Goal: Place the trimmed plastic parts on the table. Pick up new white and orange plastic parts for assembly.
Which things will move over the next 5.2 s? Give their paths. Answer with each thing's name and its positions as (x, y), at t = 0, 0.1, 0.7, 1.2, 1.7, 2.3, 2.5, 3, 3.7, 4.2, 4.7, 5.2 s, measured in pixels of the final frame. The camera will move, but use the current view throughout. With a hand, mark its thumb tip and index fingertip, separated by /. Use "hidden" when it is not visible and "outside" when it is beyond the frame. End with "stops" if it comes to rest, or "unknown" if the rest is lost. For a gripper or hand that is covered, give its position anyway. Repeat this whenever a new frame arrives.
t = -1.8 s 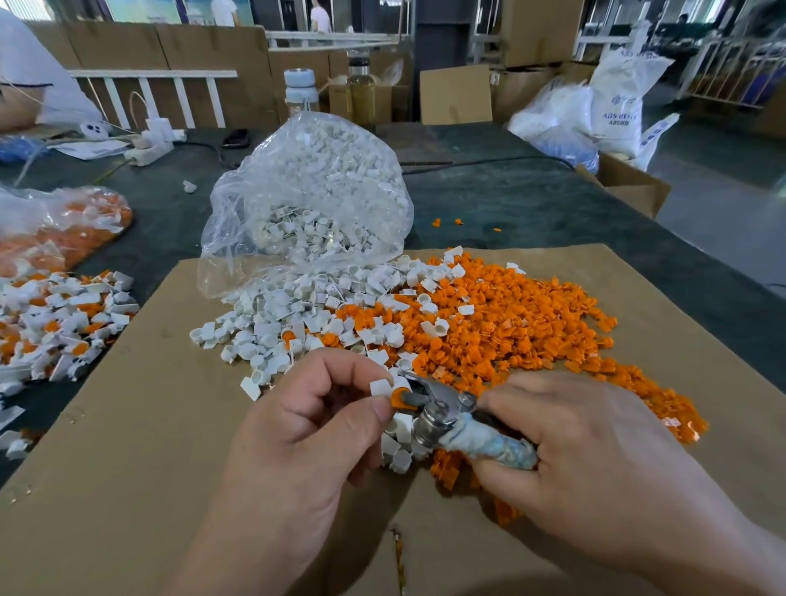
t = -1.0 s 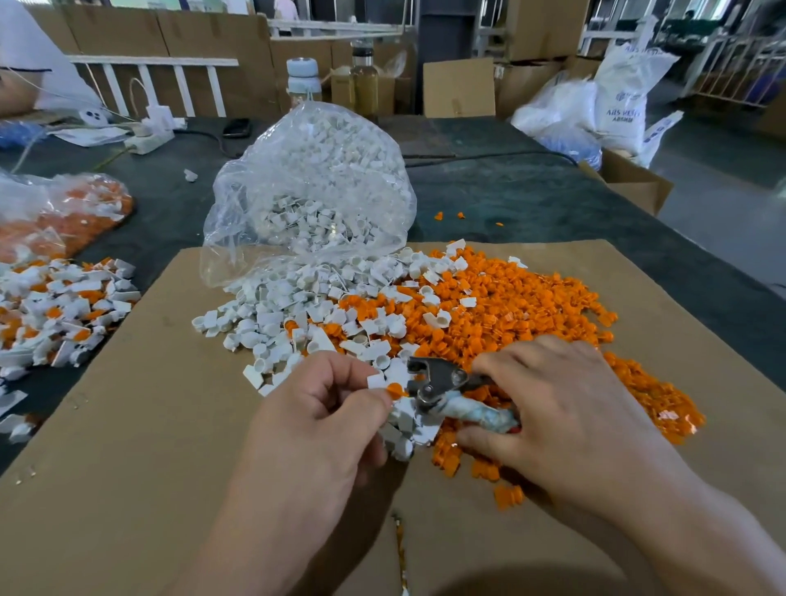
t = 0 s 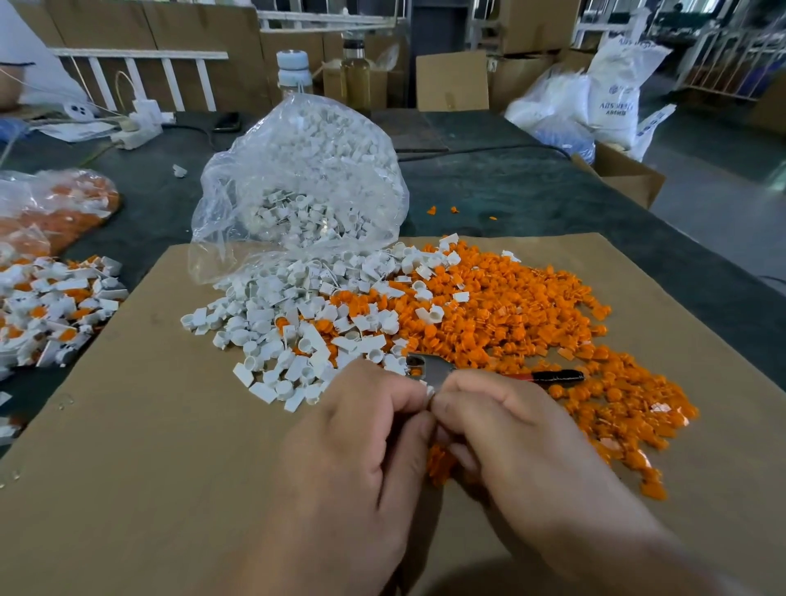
assembled white and orange plastic part: (429, 392) (436, 391) (444, 422) (425, 427) hidden hidden hidden hidden hidden hidden hidden hidden
orange plastic part: hidden hidden hidden hidden hidden hidden hidden (432, 413) (428, 403) (429, 394) (434, 396) (429, 387)
left hand: (435, 409)/(435, 406) (441, 413)/(442, 401) (443, 429)/(439, 418) (415, 402)/(419, 418) (75, 299)/(176, 270) (426, 467)/(385, 410) (412, 454)/(393, 414) (405, 426)/(413, 417) (431, 429)/(431, 411) (438, 414)/(429, 390) (423, 400)/(409, 382) (412, 399)/(402, 398)
right hand: (435, 407)/(440, 450) (440, 419)/(441, 448) (443, 430)/(468, 461) (418, 414)/(448, 455) (379, 462)/(385, 385) (417, 439)/(405, 422) (423, 434)/(421, 436) (434, 412)/(413, 403) (438, 405)/(417, 375) (423, 404)/(413, 361) (426, 405)/(419, 369) (420, 411)/(399, 399)

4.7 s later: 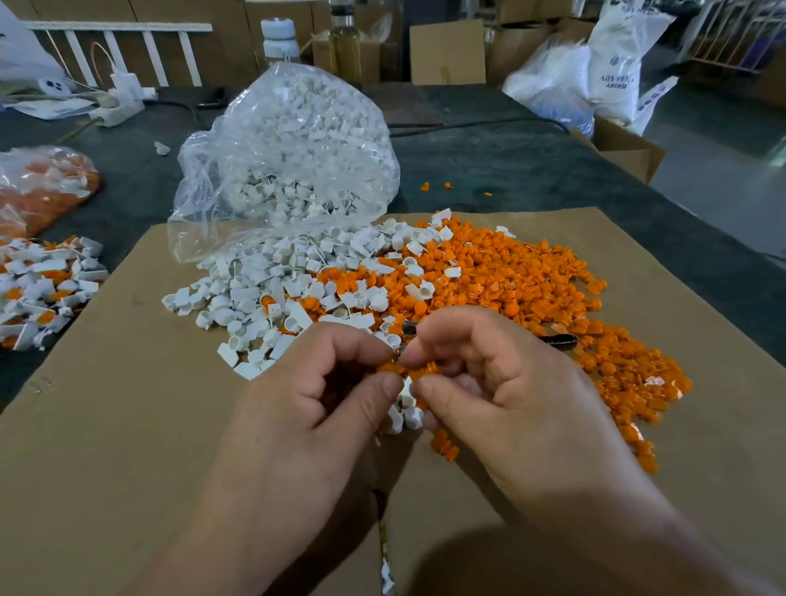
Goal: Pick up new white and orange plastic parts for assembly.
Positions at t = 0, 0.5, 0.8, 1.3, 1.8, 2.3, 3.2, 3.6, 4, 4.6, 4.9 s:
white plastic part: hidden hidden hidden hidden (380, 396) (367, 351) (412, 393) (411, 391) (377, 368) (388, 368) (387, 367)
orange plastic part: (421, 371) (416, 361) (412, 355) (388, 428) (402, 398) (418, 365) (409, 363) (406, 360) (421, 367) (407, 376) (407, 372)
left hand: (409, 374)/(395, 356) (396, 374)/(388, 373) (391, 356)/(385, 358) (370, 423)/(382, 410) (384, 406)/(386, 394) (367, 359)/(361, 375) (424, 384)/(420, 359) (443, 439)/(414, 393) (385, 394)/(373, 398) (392, 375)/(395, 360) (393, 374)/(398, 364)
right hand: (414, 381)/(405, 342) (407, 386)/(385, 374) (427, 366)/(410, 357) (394, 423)/(399, 432) (419, 381)/(414, 395) (431, 370)/(426, 379) (415, 375)/(414, 378) (418, 363)/(418, 372) (429, 375)/(430, 384) (414, 375)/(406, 379) (413, 374)/(408, 380)

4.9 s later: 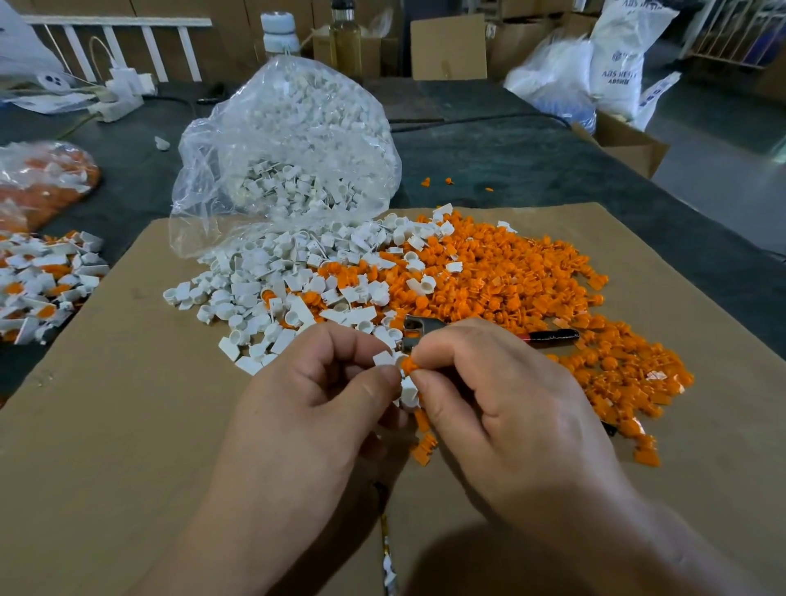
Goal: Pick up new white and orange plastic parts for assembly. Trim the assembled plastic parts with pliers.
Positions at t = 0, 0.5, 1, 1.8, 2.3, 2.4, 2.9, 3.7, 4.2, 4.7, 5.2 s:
metal pliers with taped red handles: (429, 326) (429, 326) (429, 326) (464, 363) (463, 357) (462, 357) (463, 335) (445, 359) (445, 362) (449, 373) (445, 368)
white plastic part: (388, 360) (393, 362) (385, 359) (345, 337) (336, 334) (334, 332) (314, 315) (330, 321) (347, 332) (355, 334) (322, 325)
orange plastic part: (408, 365) (409, 364) (403, 363) (364, 340) (355, 336) (353, 334) (334, 312) (353, 321) (369, 333) (375, 339) (342, 327)
left hand: (393, 367)/(399, 357) (403, 375)/(403, 351) (402, 368)/(398, 355) (386, 373)/(359, 356) (364, 361)/(349, 350) (352, 354)/(345, 351) (341, 340)/(328, 333) (347, 340)/(346, 334) (355, 348)/(357, 336) (360, 353)/(365, 340) (340, 333)/(334, 341)
right hand: (414, 367)/(409, 373) (414, 370)/(413, 378) (414, 375)/(400, 363) (475, 387)/(464, 300) (469, 380)/(462, 310) (468, 378)/(460, 309) (466, 363)/(453, 335) (458, 397)/(432, 343) (456, 398)/(434, 346) (451, 392)/(469, 402) (429, 394)/(454, 369)

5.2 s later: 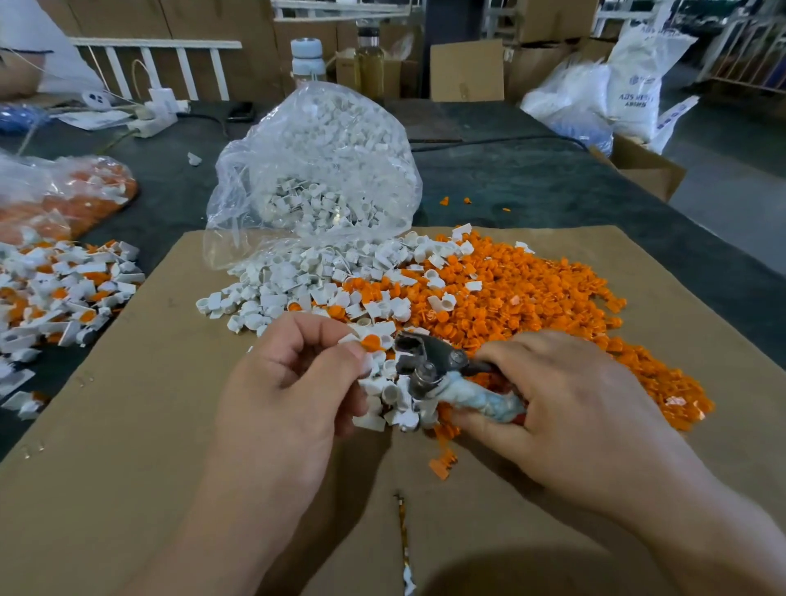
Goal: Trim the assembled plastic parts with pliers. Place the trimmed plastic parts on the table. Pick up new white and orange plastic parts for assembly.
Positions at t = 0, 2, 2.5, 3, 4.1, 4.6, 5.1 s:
metal pliers with taped red handles: (467, 386) (447, 349) stops
white plastic part: (352, 340) (424, 381) (447, 404) (415, 394) hidden hidden hidden
orange plastic part: (371, 343) hidden hidden (429, 401) hidden hidden hidden
white plastic part: hidden hidden hidden hidden hidden (377, 380) (393, 386)
left hand: (369, 348)/(363, 356) (406, 376)/(406, 411) (433, 401)/(438, 438) (417, 385)/(409, 430) (385, 419)/(368, 400) (391, 390)/(371, 384) (405, 403)/(397, 364)
right hand: (453, 410)/(474, 387) (433, 404)/(443, 417) (445, 417)/(462, 455) (448, 399)/(467, 432) (447, 412)/(453, 425) (479, 357)/(456, 352) (477, 369)/(459, 363)

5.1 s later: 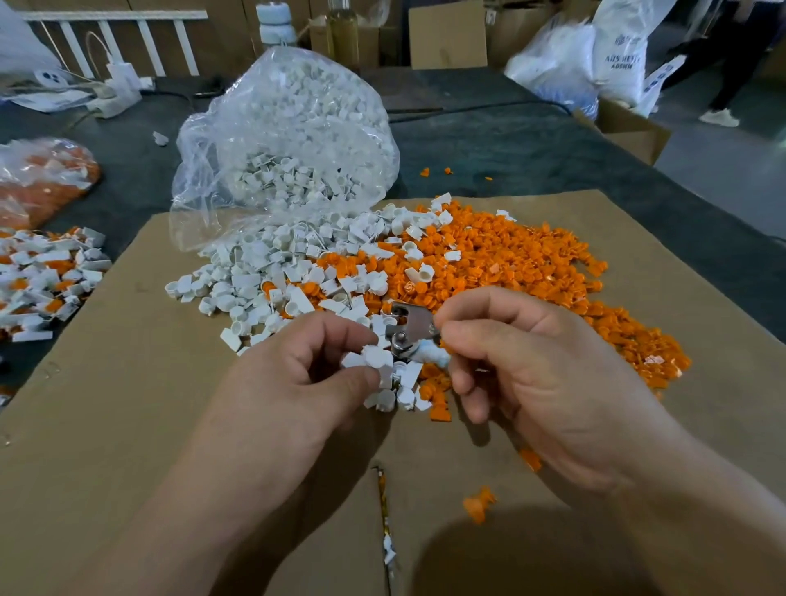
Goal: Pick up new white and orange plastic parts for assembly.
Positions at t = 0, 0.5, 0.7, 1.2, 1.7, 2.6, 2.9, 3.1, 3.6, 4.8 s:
white plastic part: (366, 359) (348, 357) (394, 376) (410, 365) (387, 356) (382, 339) (386, 339) (384, 337) (387, 348) (377, 349)
orange plastic part: (442, 340) (435, 343) (431, 343) (421, 344) (413, 354) (415, 348) (420, 347) (417, 347) (406, 355) (395, 357)
left hand: (377, 374)/(370, 336) (364, 357)/(358, 358) (383, 375)/(393, 373) (409, 360)/(432, 355) (396, 381)/(388, 342) (386, 362)/(388, 338) (387, 364)/(390, 330) (391, 364)/(389, 331) (415, 367)/(403, 336) (391, 371)/(389, 340)
right hand: (448, 335)/(430, 331) (440, 335)/(431, 340) (418, 347)/(415, 354) (422, 349)/(419, 350) (418, 346)/(410, 346) (421, 347)/(397, 345) (424, 346)/(402, 351) (425, 338)/(409, 351) (413, 354)/(415, 361) (407, 364)/(391, 364)

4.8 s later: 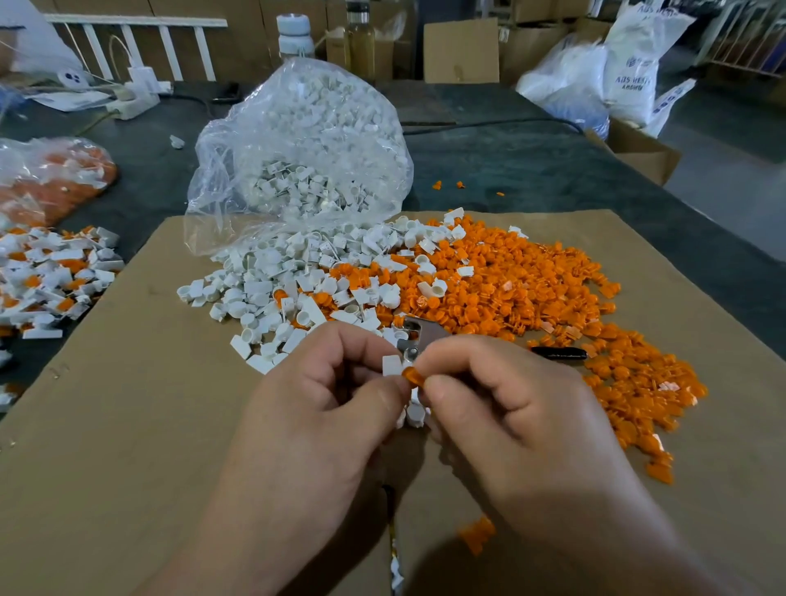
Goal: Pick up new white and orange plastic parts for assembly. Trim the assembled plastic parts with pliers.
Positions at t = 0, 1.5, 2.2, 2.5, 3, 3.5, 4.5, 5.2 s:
metal pliers with taped red handles: (430, 333) (430, 333) (458, 367) (460, 372) (484, 330) (442, 349) (440, 368) (448, 379)
white plastic part: (393, 366) (408, 377) (364, 346) (336, 330) (345, 338) (333, 316) (343, 319) (351, 324)
orange plastic part: (413, 376) (428, 395) (383, 353) (355, 337) (363, 345) (352, 321) (364, 328) (370, 337)
left hand: (407, 389)/(405, 357) (419, 396)/(427, 381) (376, 365)/(379, 368) (367, 362)/(352, 349) (357, 355)/(360, 351) (369, 355)/(353, 333) (348, 336)/(358, 330) (348, 342)/(366, 339)
right hand: (425, 383)/(408, 382) (423, 370)/(412, 380) (448, 388)/(447, 328) (472, 405)/(480, 316) (490, 343)/(482, 306) (472, 385)/(463, 324) (468, 407)/(442, 351) (426, 411)/(475, 410)

